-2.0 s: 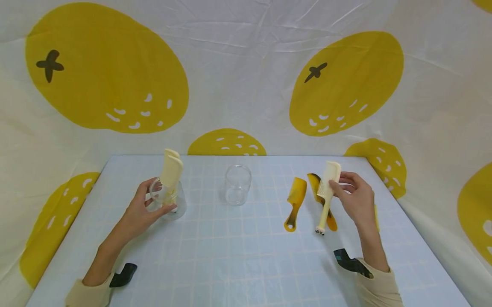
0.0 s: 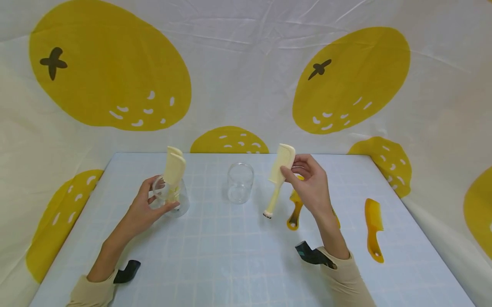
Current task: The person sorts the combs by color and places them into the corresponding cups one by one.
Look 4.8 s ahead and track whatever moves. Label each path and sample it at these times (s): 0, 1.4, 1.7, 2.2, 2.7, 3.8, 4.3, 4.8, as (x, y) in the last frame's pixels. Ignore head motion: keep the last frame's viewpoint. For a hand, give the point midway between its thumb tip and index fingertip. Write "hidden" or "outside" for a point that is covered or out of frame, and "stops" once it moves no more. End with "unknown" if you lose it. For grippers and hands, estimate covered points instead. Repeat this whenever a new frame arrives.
cream plastic comb: (279, 178) (234, 164) (225, 159) (205, 157) (188, 160) (171, 175) stops
right hand: (286, 166) (245, 152) (237, 150) (217, 148) (196, 152) (171, 168) (175, 169) (177, 173)

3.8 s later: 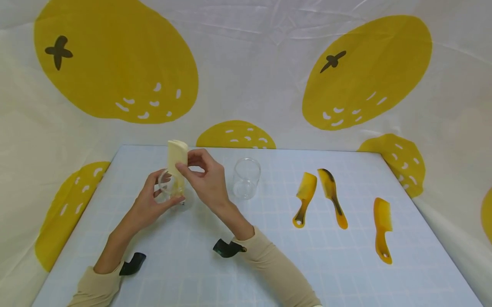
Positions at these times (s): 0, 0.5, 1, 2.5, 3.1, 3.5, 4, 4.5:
right hand: (178, 162) (182, 164) (183, 168) (227, 176) (245, 186) (261, 189) (278, 189) (292, 182)

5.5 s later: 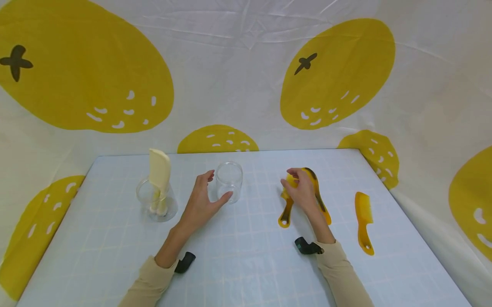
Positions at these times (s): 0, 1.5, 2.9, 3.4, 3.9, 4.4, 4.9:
amber comb with dark handle: (289, 200) (291, 198) (288, 184) (288, 173) (292, 163) (286, 151) (274, 147)
right hand: (285, 177) (292, 183) (292, 170) (298, 163) (304, 157) (301, 145) (289, 140)

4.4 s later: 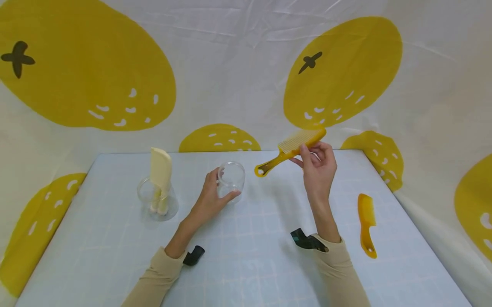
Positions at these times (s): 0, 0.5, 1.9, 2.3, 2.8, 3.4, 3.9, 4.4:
amber comb with dark handle: (290, 152) (277, 147) (240, 162) (235, 166) (233, 169) stops
right hand: (305, 146) (293, 140) (245, 156) (240, 160) (242, 161) (263, 163) (291, 164) (314, 169)

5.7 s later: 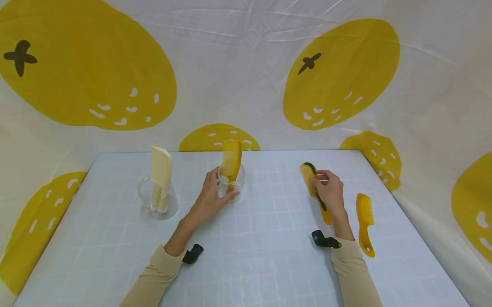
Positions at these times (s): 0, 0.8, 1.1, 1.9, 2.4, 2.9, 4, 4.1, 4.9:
amber comb with black-streaked spine: (316, 191) (308, 170) (304, 166) (291, 152) (277, 145) (252, 148) (232, 165) stops
right hand: (317, 176) (316, 161) (315, 158) (303, 145) (289, 139) (263, 144) (237, 158) (235, 159) (246, 160)

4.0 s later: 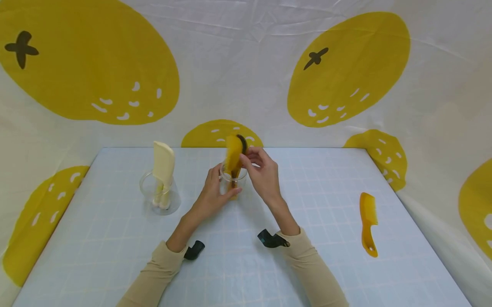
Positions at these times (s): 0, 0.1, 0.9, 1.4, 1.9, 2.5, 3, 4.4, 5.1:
right hand: (240, 155) (238, 156) (249, 157) (270, 157) (293, 159) (324, 163) (353, 170) (376, 198) (374, 203)

